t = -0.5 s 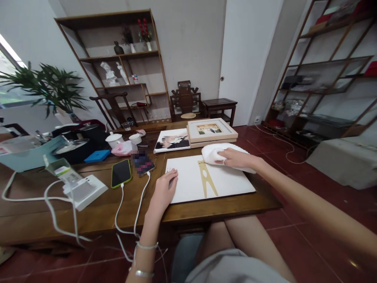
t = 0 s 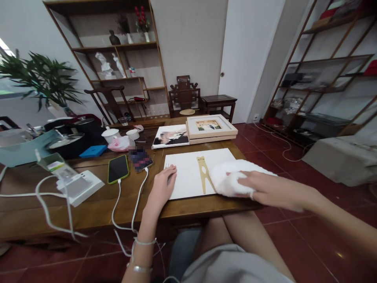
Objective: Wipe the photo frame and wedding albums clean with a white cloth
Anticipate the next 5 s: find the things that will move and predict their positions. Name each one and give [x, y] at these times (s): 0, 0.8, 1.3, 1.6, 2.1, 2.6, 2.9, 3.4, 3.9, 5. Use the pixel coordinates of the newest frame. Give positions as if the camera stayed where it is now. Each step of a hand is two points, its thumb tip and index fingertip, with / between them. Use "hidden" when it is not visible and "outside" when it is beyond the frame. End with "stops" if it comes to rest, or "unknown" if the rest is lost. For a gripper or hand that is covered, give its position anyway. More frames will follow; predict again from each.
white cloth: [225, 161] [238, 182] [219, 153] [231, 182] [210, 155] [211, 177] [204, 152] [205, 185] [194, 164] [188, 186]
left hand: [175, 175]/[179, 171] [175, 174]/[178, 171] [175, 174]/[179, 171] [176, 174]/[180, 171] [175, 175]/[179, 171] [176, 174]/[180, 171] [175, 174]/[180, 171] [176, 174]/[180, 171] [175, 175]/[180, 171] [169, 167]/[174, 159]

